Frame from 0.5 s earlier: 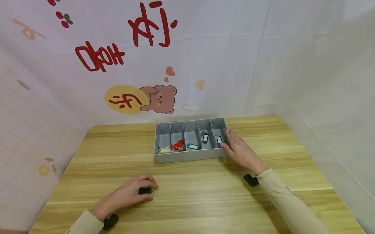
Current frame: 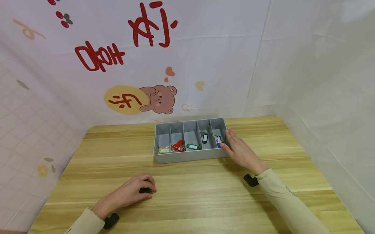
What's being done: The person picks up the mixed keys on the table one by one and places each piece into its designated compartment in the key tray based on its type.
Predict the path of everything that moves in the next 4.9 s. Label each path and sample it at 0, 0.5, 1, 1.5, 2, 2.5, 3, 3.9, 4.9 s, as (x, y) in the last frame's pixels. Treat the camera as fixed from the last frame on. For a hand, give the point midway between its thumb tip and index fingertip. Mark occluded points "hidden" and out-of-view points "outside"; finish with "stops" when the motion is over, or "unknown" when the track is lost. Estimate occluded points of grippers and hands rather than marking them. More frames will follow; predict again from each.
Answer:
key with black tag: (146, 190) (145, 189) (153, 190) (165, 184) (174, 177) (180, 170) (188, 163) (200, 149) (208, 142)
left hand: (154, 197) (154, 194) (160, 188) (167, 182) (176, 174) (184, 168) (192, 160) (204, 143) (214, 135)

